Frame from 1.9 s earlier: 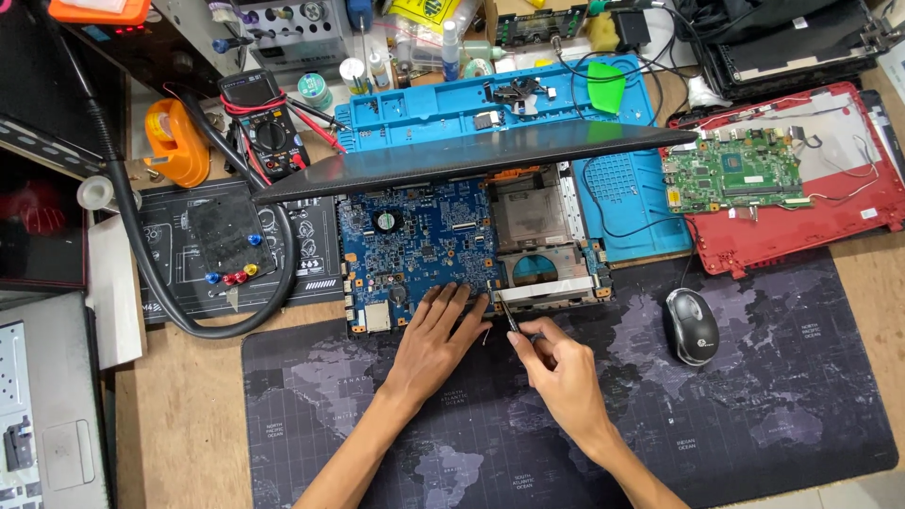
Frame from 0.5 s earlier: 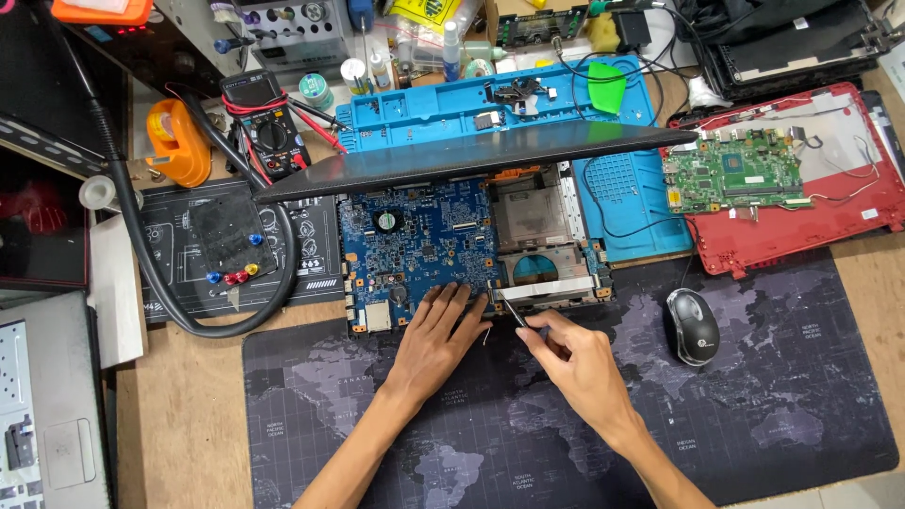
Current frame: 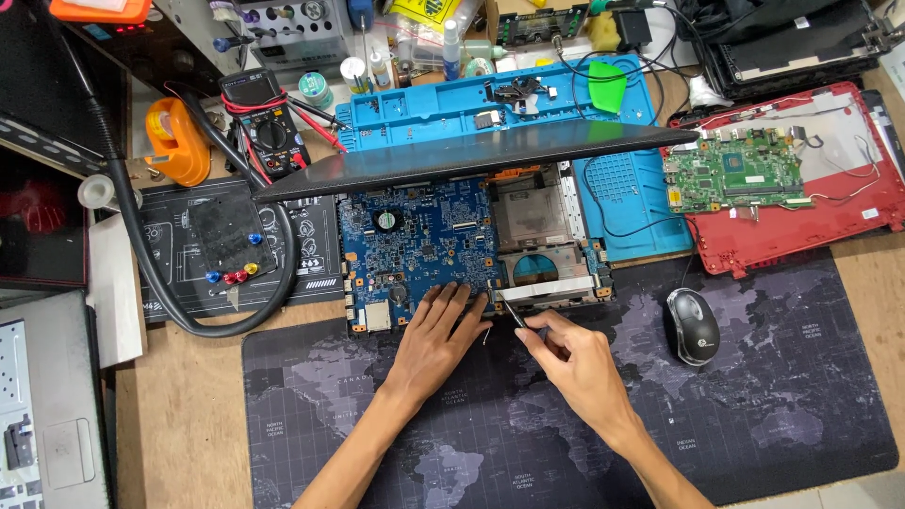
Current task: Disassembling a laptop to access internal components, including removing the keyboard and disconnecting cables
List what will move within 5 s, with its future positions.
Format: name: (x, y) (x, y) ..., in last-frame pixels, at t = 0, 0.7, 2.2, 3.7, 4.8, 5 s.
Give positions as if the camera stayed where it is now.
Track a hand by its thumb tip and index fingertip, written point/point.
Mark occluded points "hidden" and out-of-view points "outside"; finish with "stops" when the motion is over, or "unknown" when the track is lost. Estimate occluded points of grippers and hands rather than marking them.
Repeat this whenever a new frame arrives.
metal tweezers: (519, 320) (519, 318) (514, 319) (397, 187) hidden hidden
open laptop with blue motherboard: (478, 219) (478, 219) (478, 219) (468, 220) (460, 212) (459, 213)
left hand: (488, 325)/(485, 297) (488, 325)/(486, 297) (488, 326)/(488, 297) (305, 179)/(314, 165) (300, 174)/(316, 157) (301, 174)/(316, 157)
right hand: (520, 334)/(523, 335) (520, 332)/(521, 328) (515, 336)/(517, 330) (416, 173)/(425, 134) (281, 23)/(285, 19) (291, 18)/(293, 19)

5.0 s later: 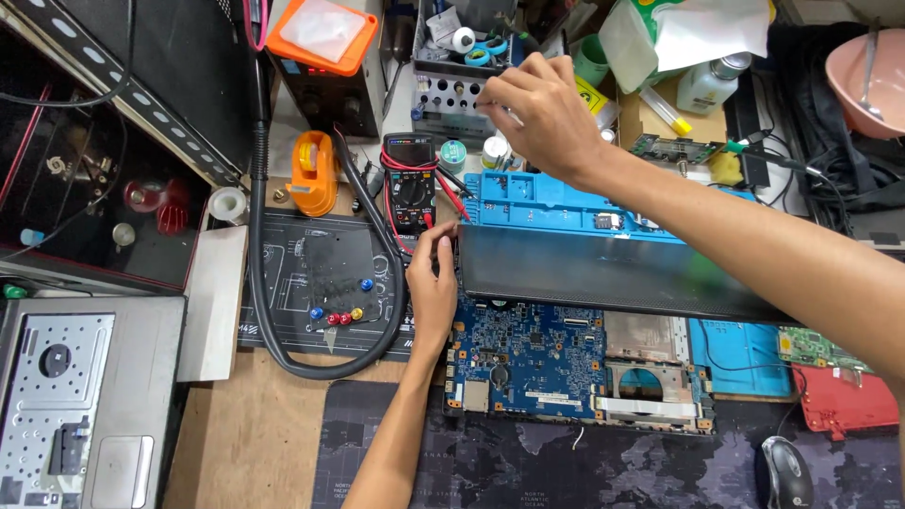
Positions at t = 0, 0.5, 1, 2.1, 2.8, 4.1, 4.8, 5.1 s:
open laptop with blue motherboard: (588, 314) (586, 319) (589, 317) (588, 309) (575, 284) stops
gray palm rest cover with touchpad: (85, 417) (85, 417) (85, 417) (85, 417) (85, 417) (99, 431) (104, 452) (166, 495)
left hand: (444, 240)/(455, 224) (444, 242)/(455, 225) (476, 282)/(466, 234) (625, 407)/(618, 356) (510, 341)/(531, 329) outside outside (13, 400)/(24, 437)
right hand: (485, 104)/(487, 106) (500, 117)/(487, 93) (641, 298)/(641, 258) (700, 277)/(693, 267) (621, 359)/(621, 357) (149, 507)/(168, 435) (190, 508)/(193, 466) (335, 407)/(322, 381)

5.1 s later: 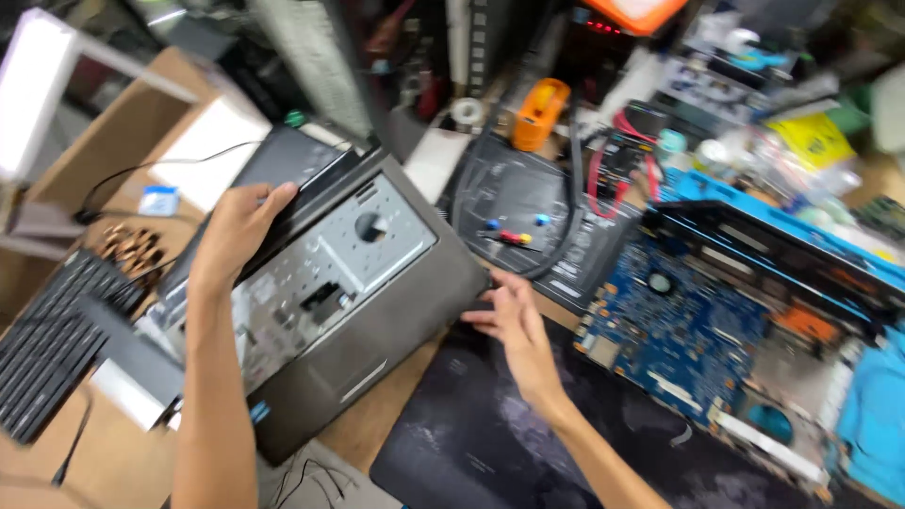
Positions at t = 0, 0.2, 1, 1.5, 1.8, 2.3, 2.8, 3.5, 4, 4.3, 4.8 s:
gray palm rest cover with touchpad: (337, 304) (393, 344) (623, 398) (678, 422) (700, 440) (720, 436) (741, 397) (691, 476) (687, 451) (718, 413) (741, 368)
left hand: (288, 186)/(278, 215) (364, 206)/(348, 238) (576, 253)/(570, 251) (546, 356)/(547, 331) (558, 364)/(559, 336) (584, 355)/(587, 335) (619, 320)/(598, 286) (560, 394)/(541, 402) (560, 382)/(547, 351) (602, 338)/(602, 285) (626, 288)/(625, 257)
right hand: (505, 292)/(492, 274) (561, 317)/(549, 287) (737, 428)/(727, 398) (812, 489)/(808, 460) outside/(833, 491) (856, 506)/(878, 490) (877, 470)/(901, 458) outside outside/(844, 508) (845, 484)/(867, 477) (873, 438)/(895, 428)

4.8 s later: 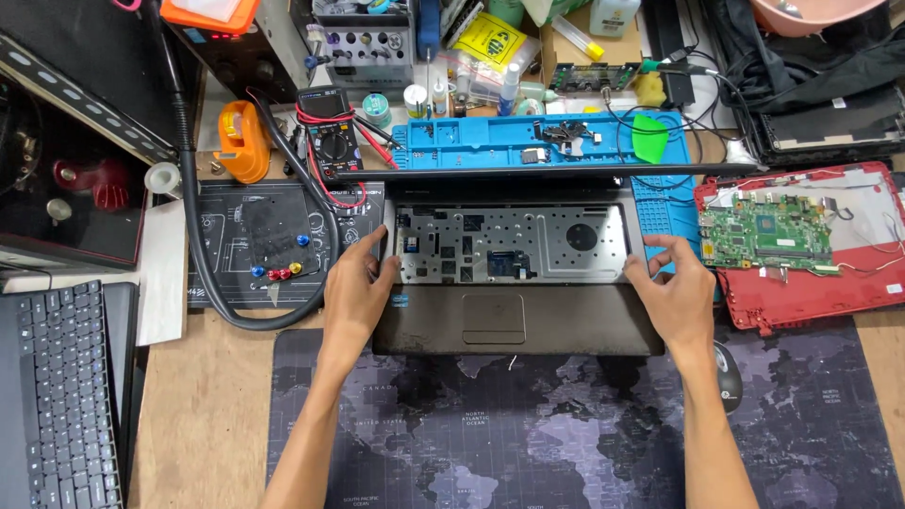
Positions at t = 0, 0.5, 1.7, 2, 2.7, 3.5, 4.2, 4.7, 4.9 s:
left hand: (392, 261)/(382, 231) (399, 268)/(387, 239) (514, 314)/(508, 273) (412, 284)/(399, 254) (393, 273)/(391, 248) (392, 267)/(393, 247) (392, 307)/(390, 256) (386, 294)/(371, 264) (379, 282)/(384, 270)
right hand: (634, 264)/(646, 246) (624, 262)/(636, 241) (592, 104)/(600, 32) (617, 263)/(642, 226) (629, 272)/(636, 249) (626, 265)/(631, 240) (561, 291)/(569, 267) (427, 341)/(416, 318) (431, 326)/(418, 313)

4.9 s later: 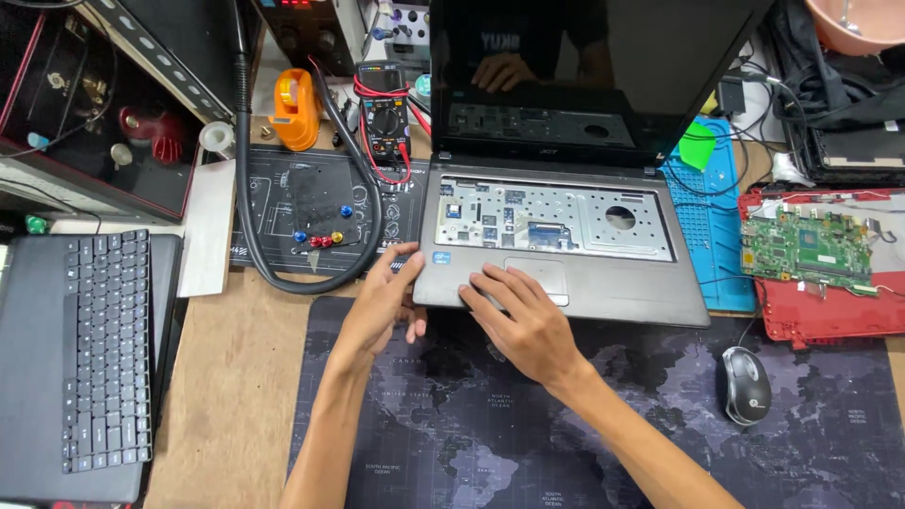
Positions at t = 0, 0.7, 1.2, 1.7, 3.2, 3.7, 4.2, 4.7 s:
gray palm rest cover with touchpad: (557, 240) (560, 234) (565, 236) (563, 237) (559, 243) (550, 251) (550, 250) (544, 255)
left hand: (421, 256)/(424, 246) (423, 259)/(423, 244) (513, 311)/(492, 283) (498, 299)/(505, 294) (610, 327)/(628, 315) (618, 338)/(628, 326) (617, 335)/(623, 326) (629, 343)/(625, 325)
right hand: (470, 303)/(461, 288) (502, 297)/(503, 281) (526, 299)/(523, 302) (596, 309)/(599, 308) (670, 320)/(672, 319) (661, 332)/(654, 333) (636, 300)/(648, 259) (602, 210)/(616, 173)

